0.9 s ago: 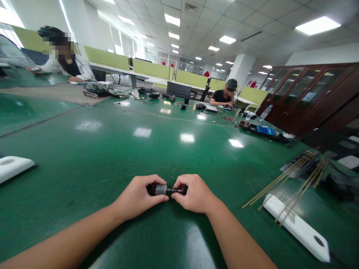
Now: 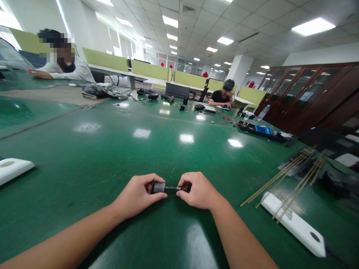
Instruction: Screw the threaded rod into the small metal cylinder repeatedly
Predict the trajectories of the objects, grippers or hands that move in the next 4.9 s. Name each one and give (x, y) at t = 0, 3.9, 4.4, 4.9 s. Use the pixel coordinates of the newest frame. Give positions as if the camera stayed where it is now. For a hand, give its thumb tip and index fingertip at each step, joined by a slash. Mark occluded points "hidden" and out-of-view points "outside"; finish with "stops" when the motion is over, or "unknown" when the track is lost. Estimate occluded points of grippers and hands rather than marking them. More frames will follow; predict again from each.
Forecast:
right hand: (180, 193)/(180, 191) (188, 200)/(178, 184) (187, 201)/(179, 184) (189, 190)/(183, 177)

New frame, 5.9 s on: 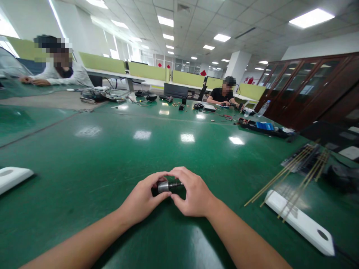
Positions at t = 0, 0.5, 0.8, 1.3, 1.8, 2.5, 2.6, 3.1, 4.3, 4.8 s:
left hand: (168, 192)/(171, 176) (169, 193)/(169, 184) stops
right hand: (175, 195)/(169, 175) (179, 190)/(173, 185) (176, 193)/(172, 188) (175, 195)/(171, 188) (175, 194)/(172, 190) (176, 194)/(174, 191) (176, 194)/(174, 191) (176, 194)/(174, 190) stops

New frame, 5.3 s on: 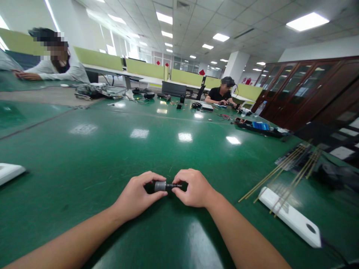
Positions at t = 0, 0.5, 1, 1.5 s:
short dark threaded piece: (176, 185) (177, 185) (182, 183) (188, 178)
right hand: (175, 190)/(175, 186) (177, 190)/(176, 186) (180, 188)/(180, 185) (187, 181)/(186, 178)

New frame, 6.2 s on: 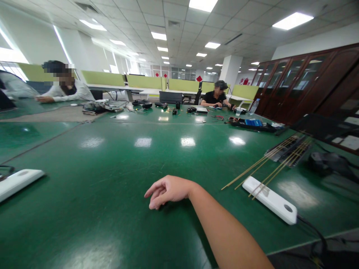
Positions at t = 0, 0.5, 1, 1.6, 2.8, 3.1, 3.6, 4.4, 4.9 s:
small metal cylinder with shaft: hidden hidden (111, 176) (144, 179) stops
right hand: (152, 210)/(145, 199) (153, 211)/(144, 199) (152, 201)/(147, 191) (156, 183)/(149, 168) (152, 181)/(150, 179) (152, 182)/(150, 179) (153, 181)/(151, 179) (155, 180)/(153, 179) (156, 180)/(154, 178)

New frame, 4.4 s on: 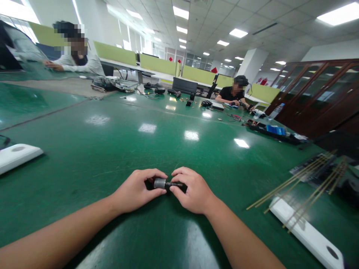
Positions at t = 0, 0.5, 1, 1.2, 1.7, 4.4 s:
short dark threaded piece: (173, 184) (174, 183) (175, 183) (176, 183) (177, 182) (175, 199)
left hand: (165, 190)/(167, 180) (165, 190)/(167, 180) (165, 189)/(166, 179) (165, 189)/(166, 179) (165, 188)/(166, 178) (135, 225)/(146, 191)
right hand: (173, 189)/(171, 186) (174, 188)/(171, 184) (174, 188)/(172, 184) (174, 187)/(172, 183) (175, 187)/(175, 184) (176, 212)/(171, 198)

